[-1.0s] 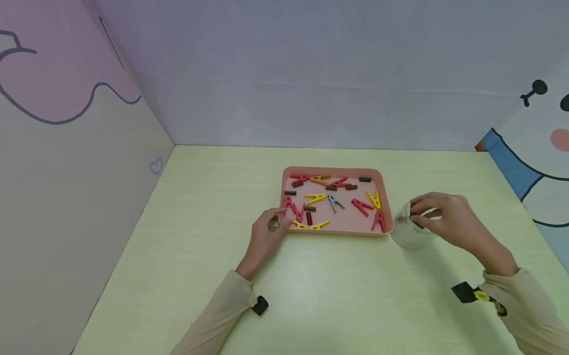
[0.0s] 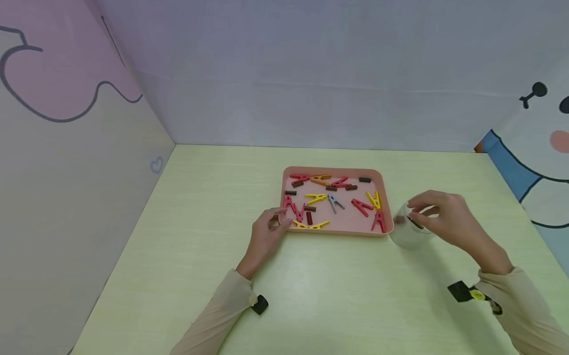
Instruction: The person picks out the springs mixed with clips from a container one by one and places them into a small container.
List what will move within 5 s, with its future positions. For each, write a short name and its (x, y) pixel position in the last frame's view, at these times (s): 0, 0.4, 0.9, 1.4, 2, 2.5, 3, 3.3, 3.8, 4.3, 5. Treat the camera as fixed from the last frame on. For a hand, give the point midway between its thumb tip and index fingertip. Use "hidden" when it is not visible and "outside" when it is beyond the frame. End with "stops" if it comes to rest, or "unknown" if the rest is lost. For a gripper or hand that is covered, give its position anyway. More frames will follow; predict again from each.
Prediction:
right hand: (408, 211) (401, 209) (387, 209) (372, 211) (353, 212) (337, 210) (322, 214) (315, 216) (310, 218) (306, 221) (305, 222)

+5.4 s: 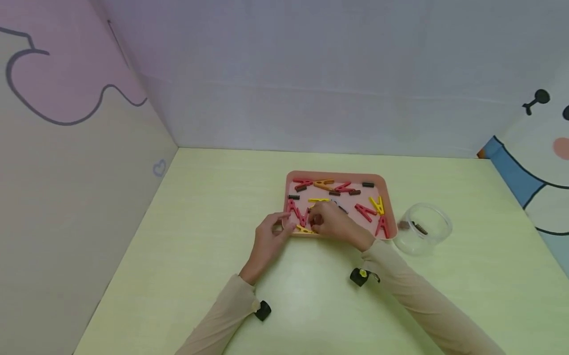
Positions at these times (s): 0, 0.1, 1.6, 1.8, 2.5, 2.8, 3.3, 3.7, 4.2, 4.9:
small brown coil spring: (313, 222) (313, 221) (330, 222) (332, 223) (348, 221) (357, 221) (370, 222) (379, 223) (392, 226) (402, 225)
right hand: (308, 226) (309, 226) (325, 225) (328, 225) (344, 223) (351, 223) (362, 223) (370, 223) (382, 224) (391, 224)

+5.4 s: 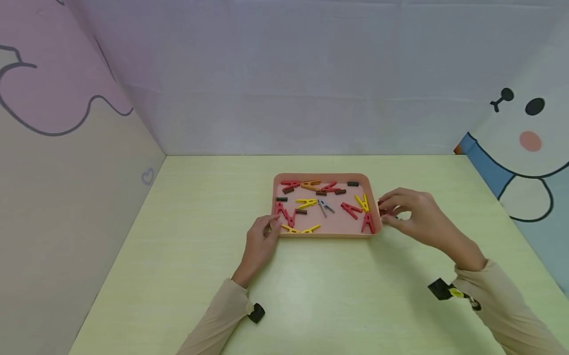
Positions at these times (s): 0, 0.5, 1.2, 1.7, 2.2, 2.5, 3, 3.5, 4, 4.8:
small brown coil spring: (383, 212) (388, 214) (398, 216) (400, 216) (396, 239) stops
right hand: (379, 216) (384, 217) (394, 216) (396, 217) (396, 216) (392, 215) (379, 214) (365, 211) (347, 207) (326, 206)

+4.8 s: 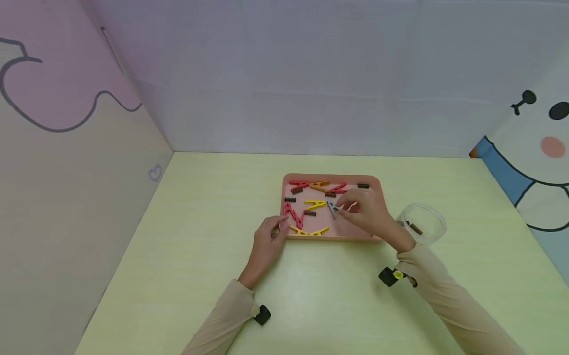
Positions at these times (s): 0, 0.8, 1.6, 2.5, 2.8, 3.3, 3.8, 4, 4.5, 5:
small dark coil spring: (309, 214) (309, 214) (310, 212) (314, 212) (317, 213) (321, 214) (328, 215) (331, 216) (342, 215) (354, 213)
right hand: (336, 209) (322, 212) (310, 216) (313, 215) (316, 215) (319, 217) (326, 217) (329, 218) (342, 217) (354, 216)

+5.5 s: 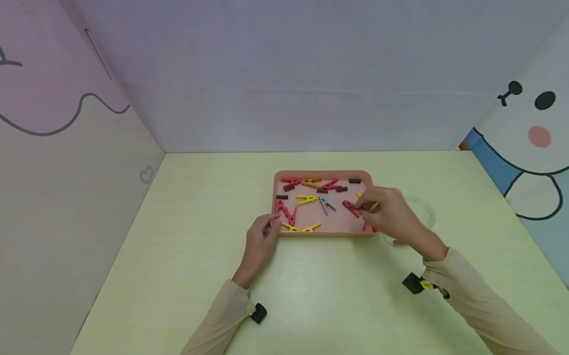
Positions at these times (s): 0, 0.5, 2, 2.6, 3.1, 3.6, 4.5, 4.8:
small dark coil spring: (356, 208) (368, 207) (395, 210) (402, 215) (403, 219) (403, 220) (390, 237) (390, 237)
right hand: (356, 212) (370, 211) (398, 214) (404, 217) (405, 221) (403, 222) (382, 206) (372, 201)

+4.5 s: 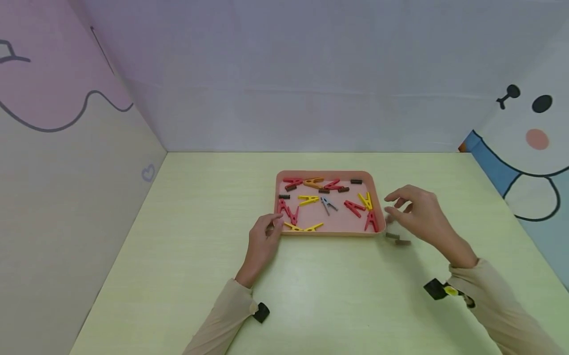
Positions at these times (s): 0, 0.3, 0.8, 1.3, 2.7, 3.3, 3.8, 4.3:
small brown coil spring: (343, 189) (343, 189) (343, 189) (343, 189) (343, 187) (345, 186) (350, 185) (353, 183)
right hand: (384, 205) (375, 200) (364, 196) (353, 192) (341, 190) (342, 190) (346, 189) (348, 186)

